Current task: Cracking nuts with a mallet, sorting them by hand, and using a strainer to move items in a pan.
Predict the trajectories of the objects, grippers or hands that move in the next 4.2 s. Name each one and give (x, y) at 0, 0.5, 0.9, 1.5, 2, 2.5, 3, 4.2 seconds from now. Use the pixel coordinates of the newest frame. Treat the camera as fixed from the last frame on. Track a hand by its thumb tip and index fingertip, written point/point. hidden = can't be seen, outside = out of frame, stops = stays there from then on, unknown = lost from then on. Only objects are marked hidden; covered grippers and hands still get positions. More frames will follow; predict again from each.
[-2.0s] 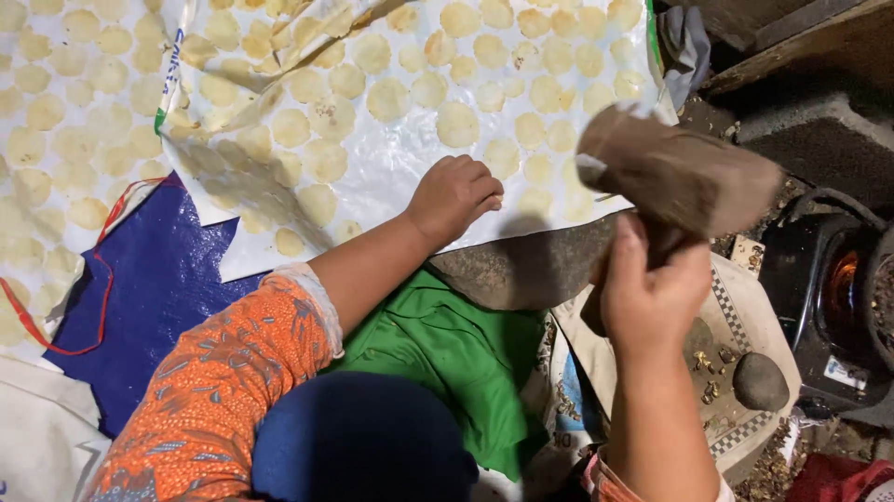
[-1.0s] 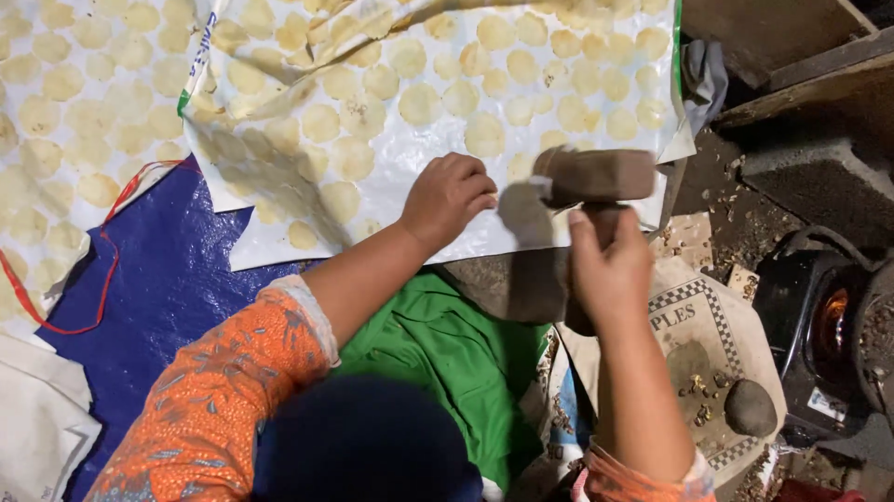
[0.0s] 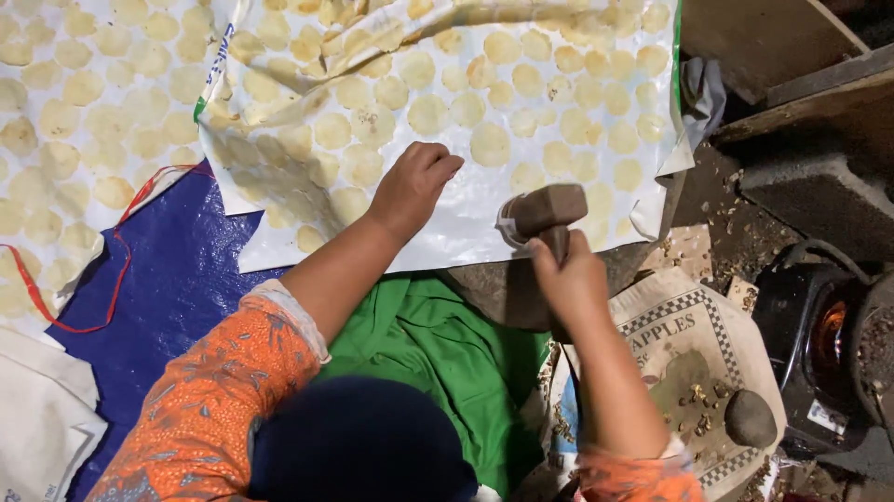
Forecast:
wooden-handled mallet: (546, 220) (584, 183) (510, 200) (693, 162) (527, 192) (518, 176) (514, 238) (588, 211)
white plastic sheet with flattened chips and green trim: (444, 125) (430, 122) (445, 121) (432, 119) (444, 121) (441, 112) (454, 112) (459, 105)
left hand: (451, 169)/(458, 158) (477, 192)/(469, 181) (455, 163)/(446, 158) (476, 191)/(486, 159) (451, 201)/(454, 184) (453, 198)/(459, 189) (476, 203)/(481, 173) (498, 56)/(495, 5)
right hand: (531, 242)/(556, 246) (559, 211)/(576, 223) (500, 224)/(532, 217) (609, 197)/(621, 191) (508, 215)/(533, 225) (505, 205)/(531, 216) (506, 276)/(541, 270) (565, 235)/(595, 232)

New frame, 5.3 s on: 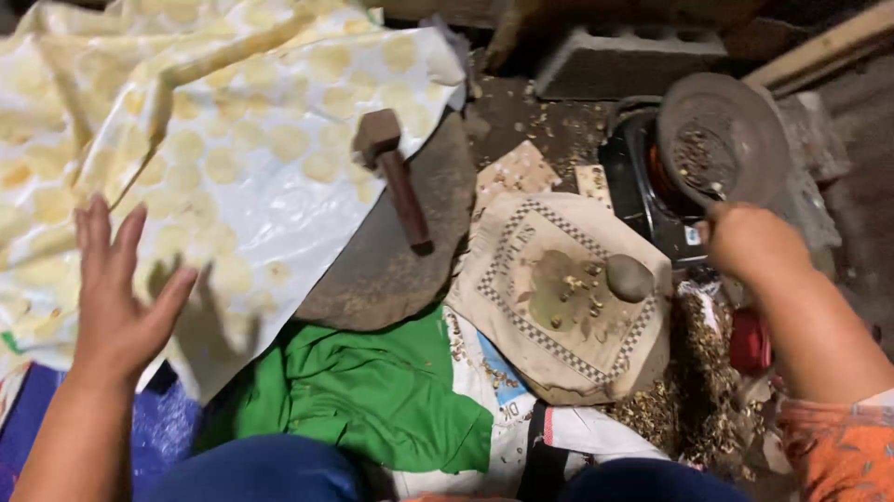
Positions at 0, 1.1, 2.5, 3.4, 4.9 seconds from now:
white plastic sheet with flattened chips and green trim: (217, 167) (409, 143) stops
small round grey stone: (629, 278) (629, 278) (612, 288) (586, 269) (586, 267)
left hand: (193, 274)/(144, 208) (415, 391)/(412, 350) (561, 273)/(558, 266) (554, 270)/(550, 262) (540, 271)/(550, 256)
right hand: (699, 234)/(711, 235) (693, 162)/(690, 164) (602, 290)/(614, 268) (581, 282)/(584, 258) (583, 273)/(587, 253)

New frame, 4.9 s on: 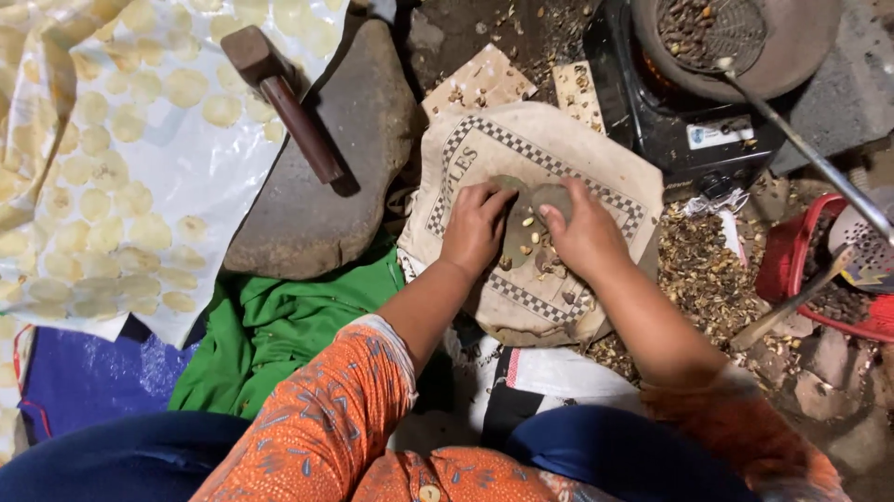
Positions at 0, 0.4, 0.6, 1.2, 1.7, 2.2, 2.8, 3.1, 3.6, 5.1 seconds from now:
small round grey stone: (550, 204) (543, 207) (529, 198) (559, 192) (538, 208) (537, 188) (534, 178) (531, 194) (534, 190) (646, 226)
left hand: (505, 212)/(515, 193) (517, 215)/(510, 205) (508, 216)/(508, 196) (505, 206)/(505, 191) (509, 205)/(505, 196) (500, 218)/(507, 204) (491, 221)/(501, 203) (487, 219)/(500, 202) (495, 217)/(493, 183) (489, 364)/(499, 313)
right hand: (550, 210)/(560, 183) (541, 219)/(544, 190) (528, 217)/(531, 182) (552, 194)/(561, 172) (532, 225)/(536, 196) (537, 199)/(544, 169) (535, 195)/(542, 170) (526, 208)/(530, 180) (528, 212)/(538, 178) (553, 227)/(559, 221)

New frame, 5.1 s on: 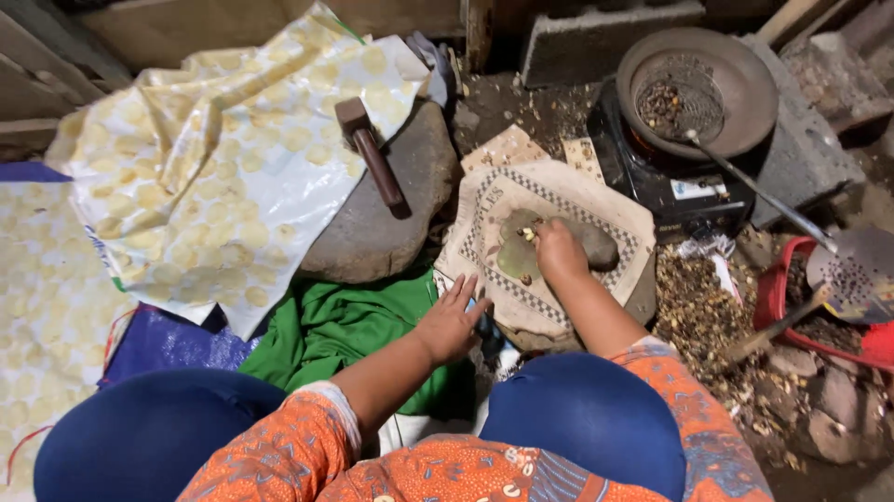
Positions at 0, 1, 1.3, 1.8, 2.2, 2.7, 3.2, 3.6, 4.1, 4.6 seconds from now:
handful of pale nut kernels: (528, 233) (504, 269) (502, 282) (492, 296) (483, 277) (497, 292) (500, 288) (482, 282) (487, 280) (499, 269)
left hand: (476, 345)/(487, 301) (503, 247)/(515, 255) (501, 262)/(517, 267) (496, 280)/(505, 288) (490, 256)/(500, 263) (501, 279)/(514, 286) (497, 270)/(507, 279) (493, 262)/(505, 270) (494, 263)/(502, 272) (492, 265)/(510, 271)
right hand: (537, 241)/(542, 237) (557, 240)/(554, 236) (548, 250)/(554, 243) (538, 232)/(540, 228) (557, 216)/(557, 211) (560, 227)/(561, 224) (552, 232)/(556, 226) (554, 252)/(556, 249) (557, 235)/(553, 237) (508, 271)/(504, 261)

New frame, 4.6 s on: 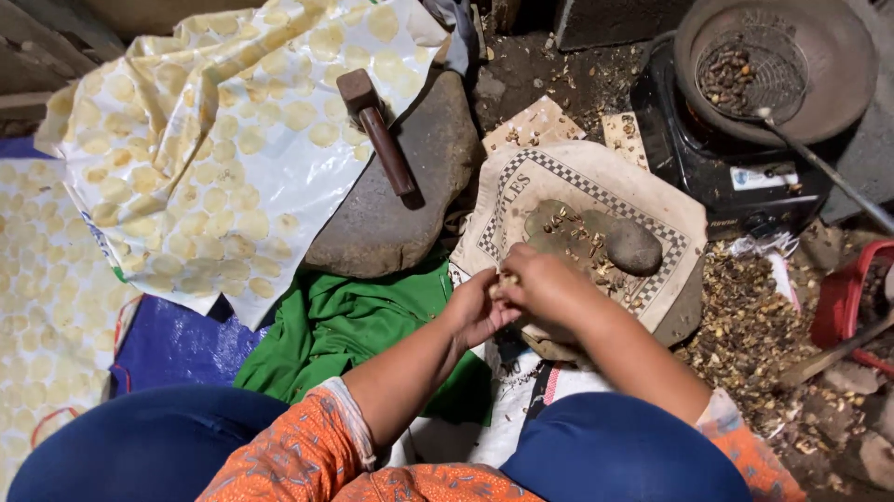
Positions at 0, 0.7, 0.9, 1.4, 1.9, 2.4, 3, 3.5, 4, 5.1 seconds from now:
wooden-handled mallet: (374, 124) (374, 124) (374, 124) (362, 101) (293, 92) (317, 152) (297, 95) (311, 138) (249, 128) (252, 175)
white plastic sheet with flattened chips and green trim: (237, 151) (237, 151) (237, 151) (223, 164) (219, 162) (230, 176) (228, 170) (229, 164) (245, 172) (244, 177)
handful of pale nut kernels: (501, 282) (252, 166) (231, 170) (217, 172) (180, 196) (180, 196) (180, 196) hidden hidden hidden
left hand: (494, 272)/(513, 278) (303, 146)/(307, 144) (270, 170)/(274, 168) (271, 180)/(263, 171) (317, 174)/(311, 172) (259, 192)/(255, 185) (321, 175)/(311, 159) (240, 203)/(241, 198) (270, 171)/(268, 166) (225, 195)/(213, 181)
right hand: (512, 290)/(508, 276) (513, 246)/(510, 236) (398, 184)/(419, 167) (347, 130)/(378, 121) (282, 134)/(306, 145) (308, 181)/(341, 178) (287, 150)/(299, 151) (310, 163)/(328, 164) (245, 157)/(273, 152) (255, 190)/(278, 177)

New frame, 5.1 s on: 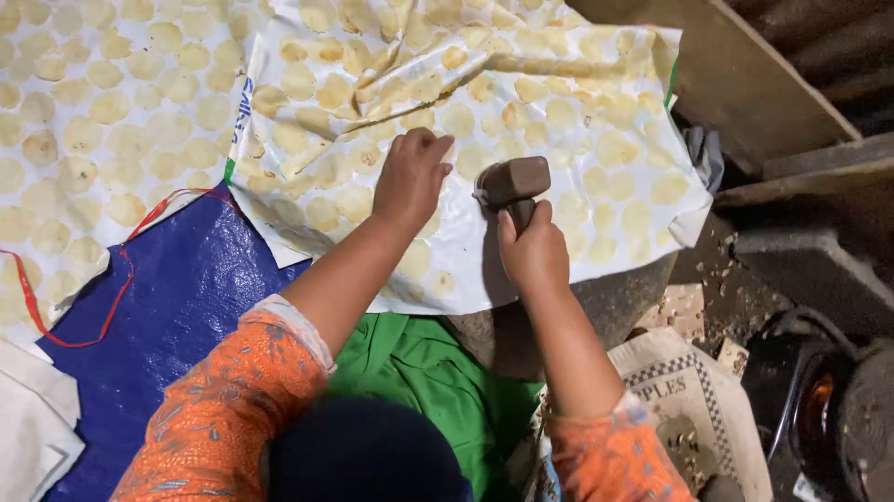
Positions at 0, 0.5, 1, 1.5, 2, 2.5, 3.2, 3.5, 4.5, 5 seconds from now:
wooden-handled mallet: (515, 192) (698, 133) (544, 162) (577, 139) (483, 174) (539, 191) (639, 266) stops
white plastic sheet with flattened chips and green trim: (461, 146) (455, 144) (462, 147) (459, 148) (466, 152) (455, 155) (487, 140) (496, 157) stops
long-handled wire strainer: (872, 423) (872, 423) (872, 423) (872, 423) (872, 423) (872, 423) (872, 423) (852, 424) (878, 445) (878, 445)
left hand: (454, 167)/(459, 145) (488, 189)/(505, 169) (430, 214)/(431, 205) (452, 193)/(450, 192) (427, 175)/(420, 140) (441, 190)/(432, 146) (430, 201)/(424, 135) (274, 261)/(303, 215) unknown
right hand: (511, 215)/(536, 220) (640, 176)/(649, 184) (524, 191)/(546, 203) (554, 178)/(563, 185) (477, 204)/(503, 210) (519, 215)/(540, 225) (729, 376)/(740, 377) outside (835, 458)/(836, 459) (792, 388)/(793, 397)

